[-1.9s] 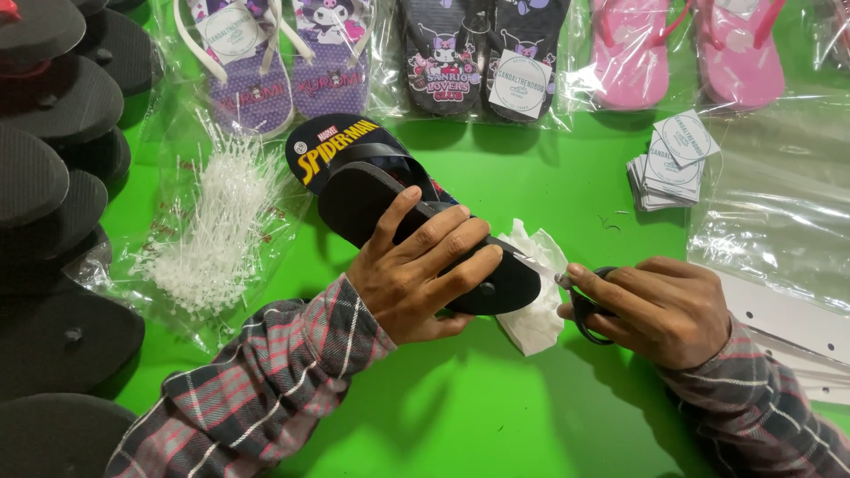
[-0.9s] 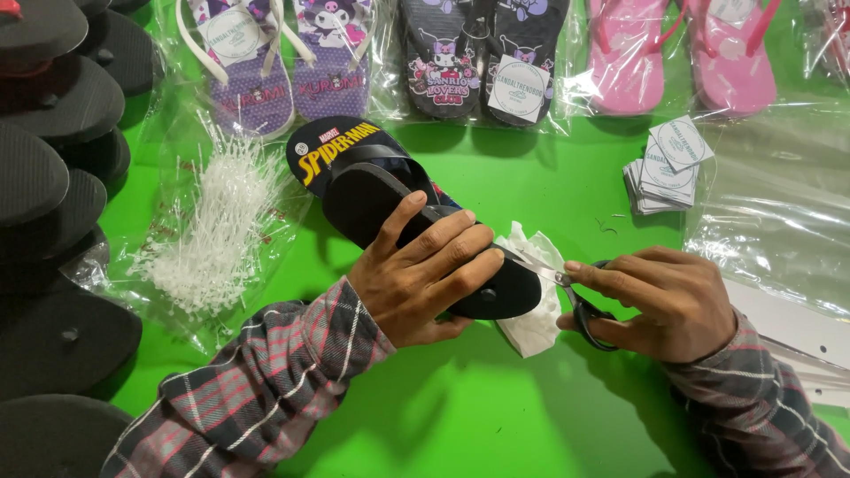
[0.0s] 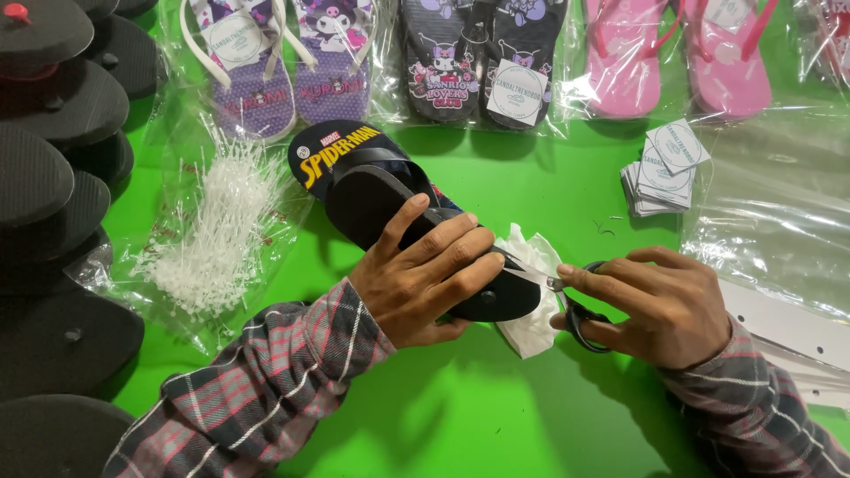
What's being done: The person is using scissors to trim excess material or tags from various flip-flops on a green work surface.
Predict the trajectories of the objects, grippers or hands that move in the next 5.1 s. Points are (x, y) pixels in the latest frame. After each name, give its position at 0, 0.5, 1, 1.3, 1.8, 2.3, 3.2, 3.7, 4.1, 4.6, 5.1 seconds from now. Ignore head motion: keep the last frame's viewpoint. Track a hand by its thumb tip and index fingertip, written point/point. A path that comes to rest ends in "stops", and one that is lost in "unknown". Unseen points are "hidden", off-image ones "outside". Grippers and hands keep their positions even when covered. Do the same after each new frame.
black Spider-Man flip-flop: (432, 244) (433, 244) (434, 243) (438, 242) (441, 238) (433, 219) (440, 220) (434, 217) stops
black-handled scissors: (556, 284) (560, 280) (560, 277) (561, 274) (559, 270) (547, 304) (541, 306) (537, 313) (539, 312) (534, 310) (532, 309)
left hand: (468, 312)/(495, 261) (466, 316)/(497, 261) (476, 307)/(493, 254) (487, 314)/(493, 261) (495, 314)/(502, 253) (445, 245)/(459, 239) (432, 244)/(451, 243) (436, 234)/(453, 240) (431, 234)/(453, 240) (439, 231)/(455, 241) (443, 232)/(454, 242)
right hand: (557, 318)/(561, 273) (558, 318)/(564, 270) (557, 312)/(567, 269) (549, 318)/(559, 260) (543, 303)/(546, 260) (552, 329)/(555, 284) (537, 328)/(548, 288) (552, 330)/(550, 294) (558, 329)/(552, 296) (554, 328)/(549, 293) (549, 329)/(544, 290)

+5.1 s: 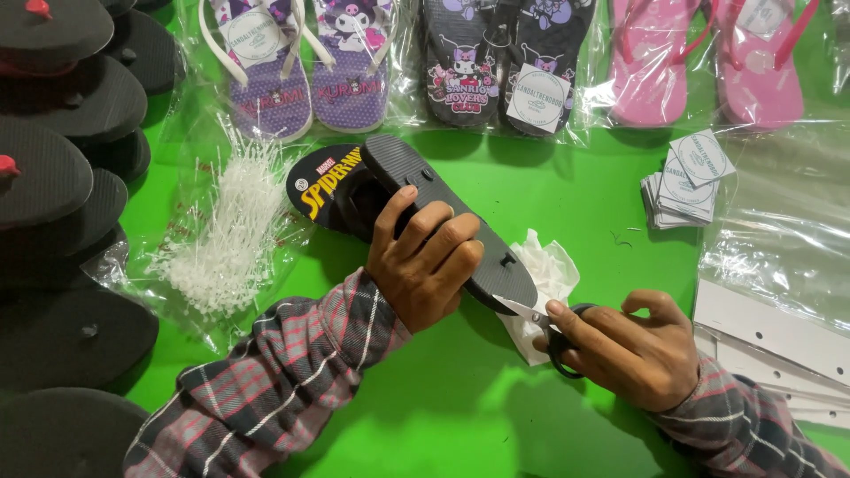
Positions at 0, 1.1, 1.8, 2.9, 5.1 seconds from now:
black Spider-Man flip-flop: (449, 226) (446, 227) (445, 225) (453, 223) (382, 290)
black-handled scissors: (545, 321) (556, 318) (547, 324) (557, 309) (576, 312)
black Spider-Man flip-flop with size sticker: (380, 206) (380, 206) (380, 206) (380, 206) (365, 228)
left hand: (459, 244)/(470, 252) (440, 249)/(460, 248) (440, 245)/(448, 242) (478, 290)/(478, 253) (462, 338)/(474, 332)
right hand: (561, 342)/(558, 303) (555, 337)/(568, 298) (558, 337)/(562, 306) (551, 322)/(569, 289) (544, 348)/(573, 299)

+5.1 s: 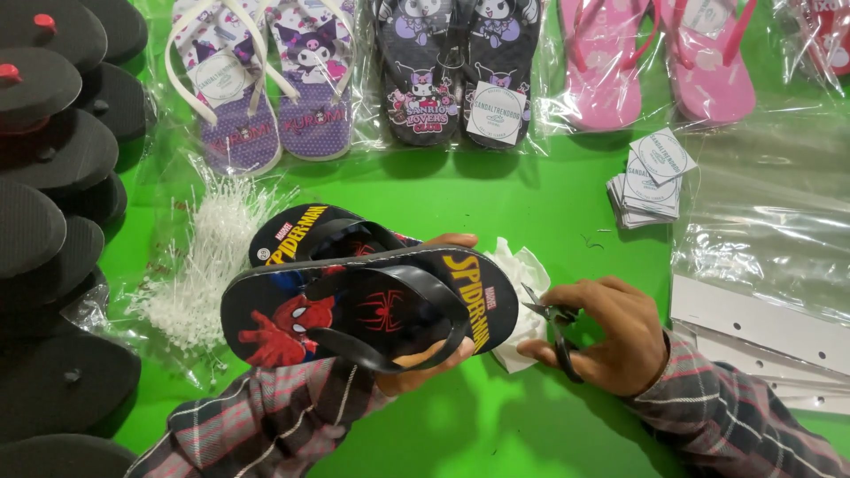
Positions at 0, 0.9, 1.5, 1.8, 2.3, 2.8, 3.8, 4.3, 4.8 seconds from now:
black Spider-Man flip-flop: (369, 308) (357, 250) (366, 243) (372, 236) (380, 225) (386, 220) (403, 220) stops
black-handled scissors: (550, 316) (523, 341) (526, 326) (529, 324) (524, 325) (518, 328) (520, 340) stops
black Spider-Man flip-flop with size sticker: (348, 248) (340, 270) (342, 269) (342, 269) (345, 257) stops
left hand: (453, 350)/(462, 343) (436, 325)/(427, 231) (460, 329)/(432, 220) (459, 329)/(438, 219) (441, 323)/(444, 209) (421, 317)/(460, 226) (427, 309)/(471, 248) (430, 303)/(460, 239) (430, 304)/(458, 238)
right hand: (521, 354)/(546, 303) (521, 360)/(529, 319) (531, 348)/(539, 312) (535, 345)/(542, 308) (532, 337)/(537, 305) (528, 342)/(533, 305) (544, 359)/(534, 329) (537, 361)/(535, 323) (545, 358)/(536, 330)

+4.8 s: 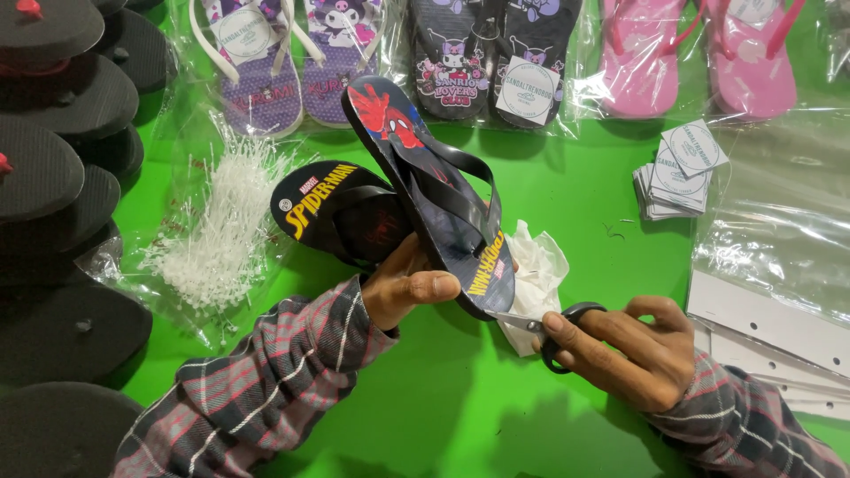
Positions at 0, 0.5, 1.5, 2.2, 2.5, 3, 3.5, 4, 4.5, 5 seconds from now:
black Spider-Man flip-flop: (433, 198) (451, 212) (452, 215) (447, 212) (447, 210) (442, 211) (443, 209) (466, 215) (456, 211) (467, 213)
black Spider-Man flip-flop with size sticker: (369, 224) (369, 224) (358, 233) (359, 233) (358, 237) stops
left hand: (452, 282)/(481, 219) (446, 286)/(491, 229) (450, 287)/(494, 240) (457, 294)/(495, 237) (459, 296)/(493, 232) (458, 297)/(494, 224) (452, 289)/(489, 222) (450, 284)/(504, 234) (452, 280)/(494, 227) (441, 273)/(502, 226)
right hand: (562, 345)/(555, 317) (553, 354)/(552, 313) (542, 357)/(547, 321) (530, 355)/(543, 323) (551, 353)/(548, 325) (538, 360)/(547, 322) (560, 344)/(555, 316) (542, 351)/(546, 313) (560, 339)/(551, 312) (548, 349)/(543, 308)

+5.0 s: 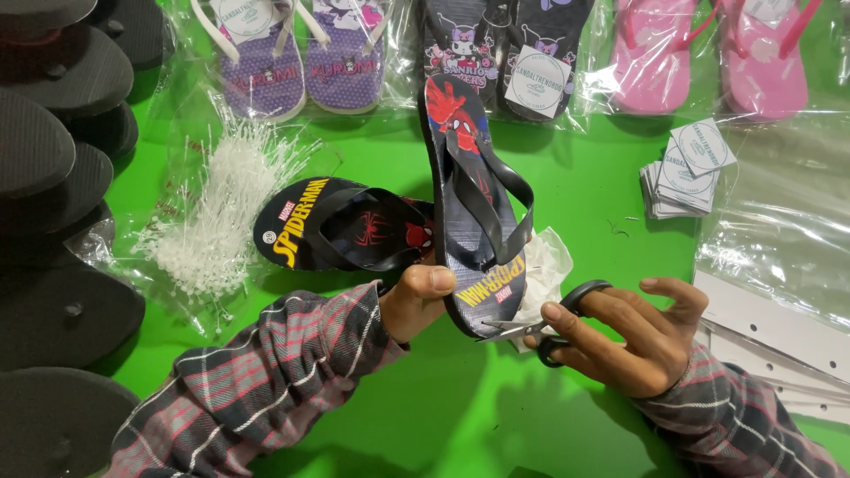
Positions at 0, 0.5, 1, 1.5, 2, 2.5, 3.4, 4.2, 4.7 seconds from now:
black Spider-Man flip-flop: (474, 206) (472, 202) (474, 196) (493, 189) (506, 207) (513, 221) (518, 230) stops
black-handled scissors: (535, 328) (538, 327) (547, 311) (538, 306) (538, 315) (541, 321) (540, 324) stops
left hand: (447, 267)/(508, 221) (442, 265)/(506, 229) (439, 255)/(508, 219) (466, 227)/(499, 267) (463, 222)/(472, 282) (464, 223)/(500, 274) (474, 226)/(492, 290) (467, 221)/(493, 276) (469, 224)/(495, 282)
right hand: (552, 346)/(549, 305) (549, 343)/(551, 302) (559, 329)/(559, 295) (551, 326)/(552, 287) (569, 321)/(554, 296) (560, 340)/(554, 302) (557, 342)/(550, 307) (587, 311)/(550, 309) (555, 347)/(546, 313)

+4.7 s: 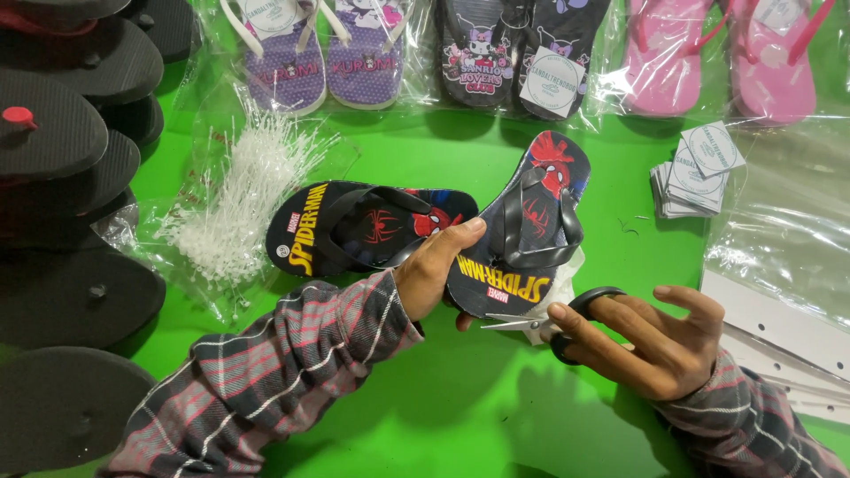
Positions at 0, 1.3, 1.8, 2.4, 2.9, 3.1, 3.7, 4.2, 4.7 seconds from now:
black Spider-Man flip-flop: (526, 226) (532, 230) (530, 229) (532, 231) (531, 233) (531, 231) (529, 205) (542, 217) (543, 221)
black-handled scissors: (545, 321) (554, 325) (554, 329) (557, 325) (559, 323) (564, 315) (553, 299) (557, 294) (552, 288)
left hand: (483, 219)/(506, 277) (485, 226)/(510, 279) (487, 225)/(510, 275) (487, 227)/(513, 277) (484, 227)/(516, 272) (483, 226)/(508, 281) (510, 301)/(522, 246) (472, 235)/(496, 266) (472, 233)/(499, 271)
right hand: (565, 343)/(557, 308) (577, 343)/(570, 305) (576, 343)/(569, 310) (579, 339)/(574, 304) (580, 340)/(573, 304) (593, 331)/(581, 300) (570, 310)/(567, 281) (573, 315)/(578, 279) (580, 299)/(569, 277)

